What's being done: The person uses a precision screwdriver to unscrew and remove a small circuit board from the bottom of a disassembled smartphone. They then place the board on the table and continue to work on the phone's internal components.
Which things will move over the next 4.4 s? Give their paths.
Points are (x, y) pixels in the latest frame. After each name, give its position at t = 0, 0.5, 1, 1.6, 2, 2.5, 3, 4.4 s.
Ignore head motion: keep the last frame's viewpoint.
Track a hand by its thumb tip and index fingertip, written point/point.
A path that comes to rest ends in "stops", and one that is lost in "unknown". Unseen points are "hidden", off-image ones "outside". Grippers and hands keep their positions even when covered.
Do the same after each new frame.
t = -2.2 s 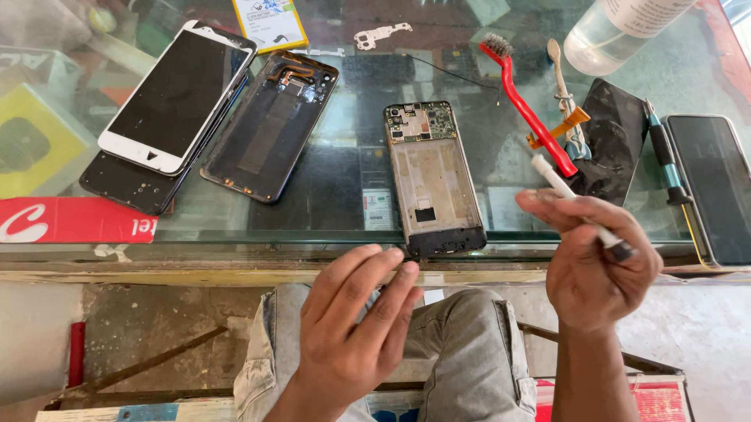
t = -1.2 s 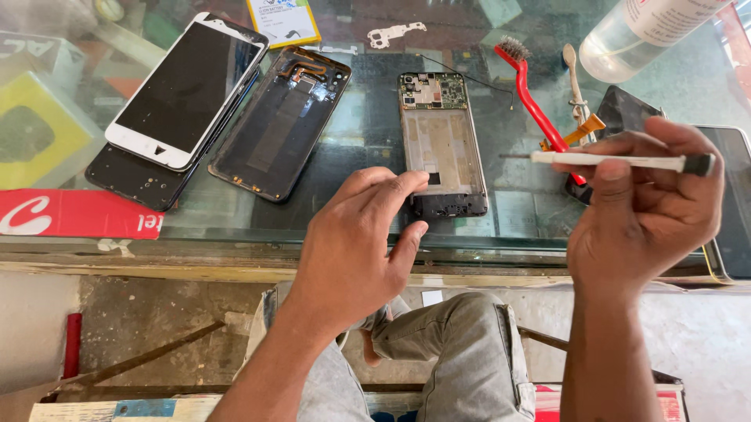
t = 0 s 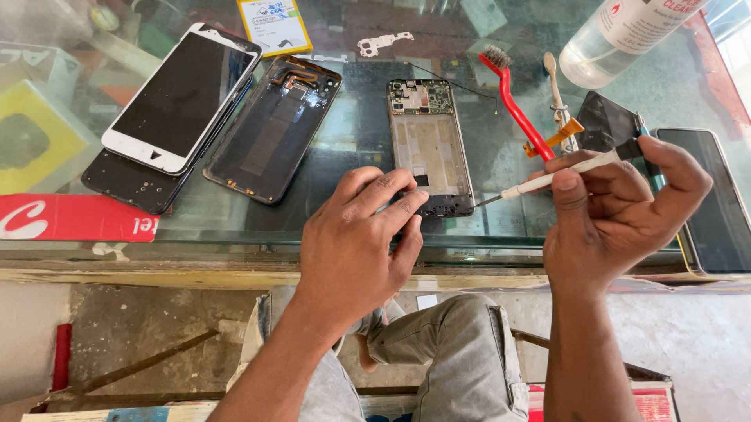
white precision screwdriver with black cap: (560, 177) (558, 176) (553, 169) (519, 167) (516, 166) (513, 169) (529, 163) (527, 172)
right hand: (566, 169)/(638, 158) (563, 176)/(635, 163) (552, 167)/(629, 146) (500, 163)/(583, 124) (490, 162)/(521, 113) (489, 168)/(532, 101) (513, 160)/(594, 127) (500, 184)/(591, 136)

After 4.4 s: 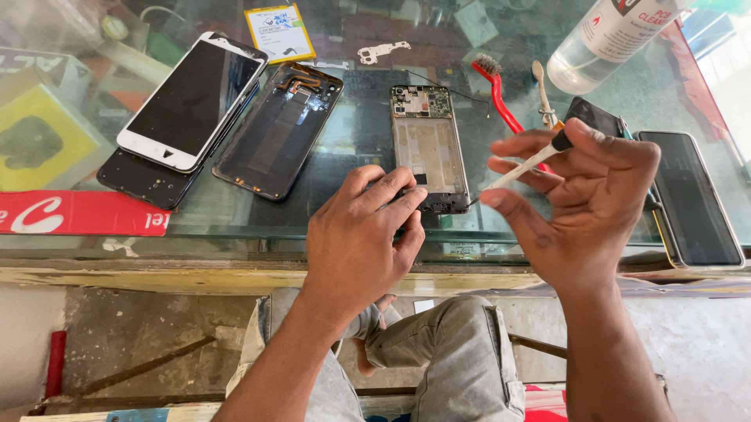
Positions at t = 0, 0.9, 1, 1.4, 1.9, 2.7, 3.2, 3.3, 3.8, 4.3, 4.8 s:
white precision screwdriver with black cap: (521, 169) (533, 173) (532, 173) (531, 173) (537, 175) (562, 184) (582, 182) (581, 181) (591, 182) (583, 181) (592, 182)
left hand: (414, 214)/(421, 192) (415, 214)/(422, 193) (414, 215)/(421, 193) (414, 214)/(421, 192) (416, 215)/(423, 193) (416, 213)/(423, 193) (417, 212)/(427, 190) (422, 212)/(430, 187) (518, 206)/(502, 193) (294, 147)/(292, 149) (284, 141)/(280, 132)
right hand: (496, 181)/(579, 134) (503, 188)/(593, 145) (505, 187)/(590, 148) (497, 191)/(594, 143) (495, 190)/(596, 141) (525, 192)/(631, 169) (554, 190)/(661, 171) (556, 189)/(661, 170) (564, 178)/(670, 166) (558, 189)/(663, 171) (561, 192)/(667, 169)

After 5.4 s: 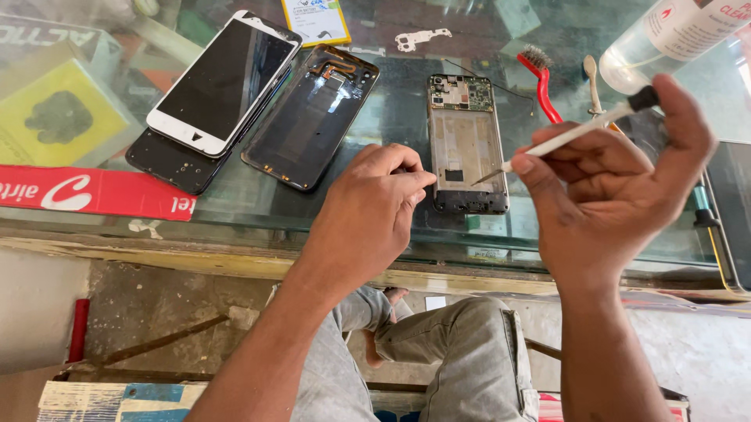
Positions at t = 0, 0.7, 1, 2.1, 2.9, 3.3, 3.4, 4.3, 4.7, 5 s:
white precision screwdriver with black cap: (566, 138) (502, 134) (483, 142) (487, 138) (490, 145) (495, 147) (500, 149) (518, 147) (536, 149) (530, 152)
left hand: (414, 192)/(432, 183) (411, 198)/(440, 180) (413, 192)/(441, 179) (445, 218)/(432, 178) (448, 218)/(435, 176) (448, 219)/(436, 177) (447, 219)/(435, 179) (447, 219)/(435, 178) (445, 217)/(437, 182) (443, 196)/(433, 187)
right hand: (532, 163)/(651, 109) (467, 159)/(555, 88) (463, 156)/(533, 95) (451, 163)/(534, 90) (456, 175)/(547, 105) (457, 176)/(556, 106) (459, 168)/(559, 102) (479, 164)/(578, 117) (494, 165)/(608, 124) (494, 169)/(606, 128)

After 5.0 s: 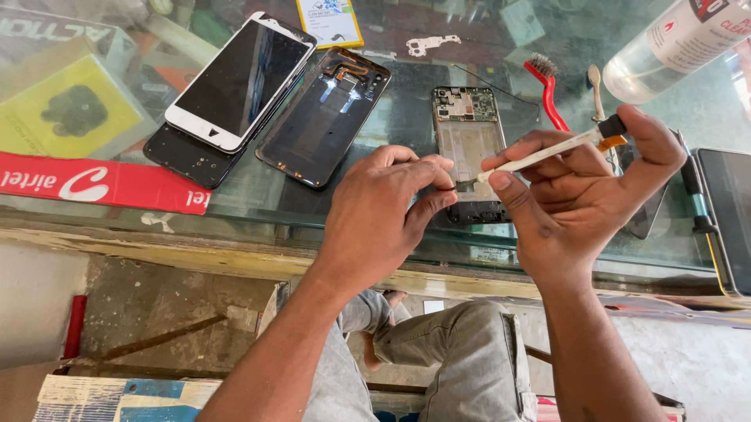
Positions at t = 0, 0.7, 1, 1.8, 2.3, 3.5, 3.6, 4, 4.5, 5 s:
white precision screwdriver with black cap: (539, 156) (627, 152) (619, 154) (516, 165) (516, 167) (507, 176) (506, 174) (499, 181) (513, 172) (512, 176)
left hand: (452, 198)/(442, 189) (329, 140)/(328, 128) (372, 169)/(373, 136) (423, 207)/(455, 196) stops
right hand: (502, 172)/(614, 133) (593, 162)/(705, 133) (583, 165)/(702, 136) (481, 188)/(578, 116) (480, 191)/(570, 119) (488, 190)/(559, 130) (476, 207)/(554, 136) (469, 217)/(547, 145) (475, 195)/(567, 130) (481, 203)/(571, 134)

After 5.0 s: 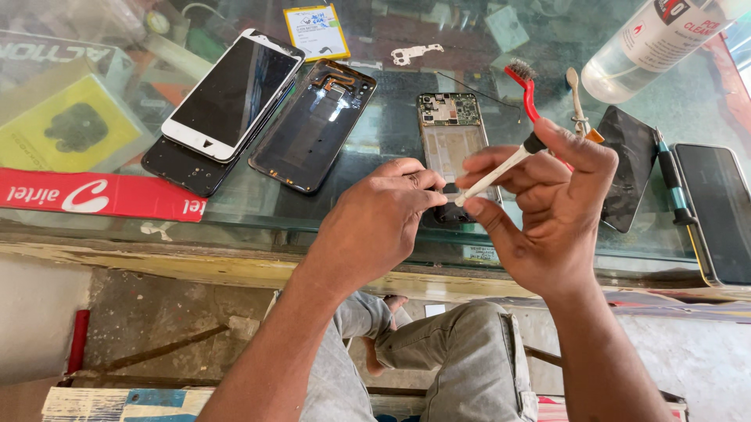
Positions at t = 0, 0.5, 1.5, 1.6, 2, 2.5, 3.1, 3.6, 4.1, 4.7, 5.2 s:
white precision screwdriver with black cap: (494, 175) (500, 174) (497, 176) (486, 177) (485, 174) (492, 173) (510, 171) (519, 171) (602, 182) (614, 186) (586, 181)
small black speaker board module: (455, 215) (455, 215) (455, 215) (455, 215) (455, 215) (455, 215) (455, 215) (455, 215) (455, 215) (455, 215) (493, 222)
left hand: (414, 208)/(444, 198) (407, 215)/(443, 198) (417, 221)/(442, 200) (416, 221)/(441, 200) (417, 222)/(440, 200) (417, 223)/(443, 200) (420, 225)/(445, 201) (444, 215)/(440, 202) (382, 189)/(382, 177) (315, 160)/(321, 145) (460, 239)/(457, 210)
right hand: (467, 202)/(545, 134) (469, 197)/(554, 134) (465, 199)/(547, 138) (458, 196)/(533, 132) (458, 196)/(524, 128) (471, 192)/(541, 129) (485, 189)/(571, 138) (487, 185)/(585, 147) (578, 185)/(659, 158) (589, 189)/(614, 182) (572, 184)/(648, 150)

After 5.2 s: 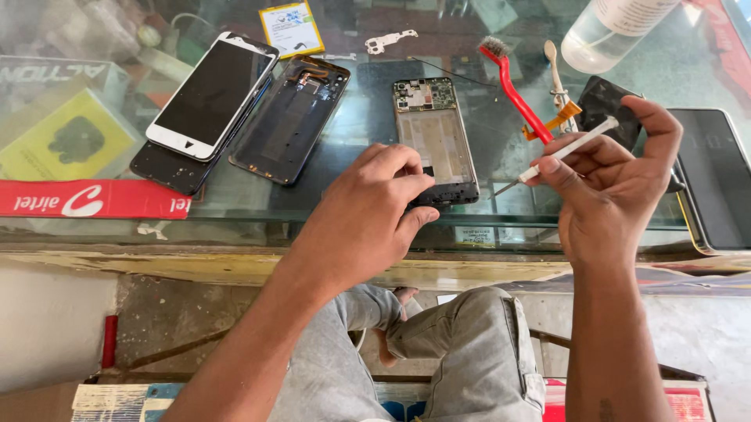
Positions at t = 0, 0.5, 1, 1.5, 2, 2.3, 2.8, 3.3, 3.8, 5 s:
white precision screwdriver with black cap: (561, 152) (560, 152) (558, 152) (559, 153) (565, 157) (567, 157) (558, 156) (596, 271) (513, 207) (494, 163)
small black speaker board module: (446, 195) (450, 193) (448, 194) (376, 144) (303, 94) (280, 120) (279, 123) (274, 129) stops
left hand: (431, 218)/(427, 190) (436, 208)/(430, 192) (437, 202)/(429, 193) (439, 200)/(434, 187) (282, 99)/(280, 95) (261, 119)/(255, 117) (274, 114)/(267, 113) (425, 284)/(417, 276) (419, 192)/(413, 179) (419, 183)/(417, 153)
right hand: (545, 157)/(621, 115) (543, 160)/(618, 113) (541, 157)/(615, 113) (542, 158)/(615, 114) (548, 164)/(621, 117) (552, 163)/(624, 114) (545, 158)/(618, 114) (607, 267)/(680, 261) (512, 229)/(519, 224) (487, 95)/(506, 96)

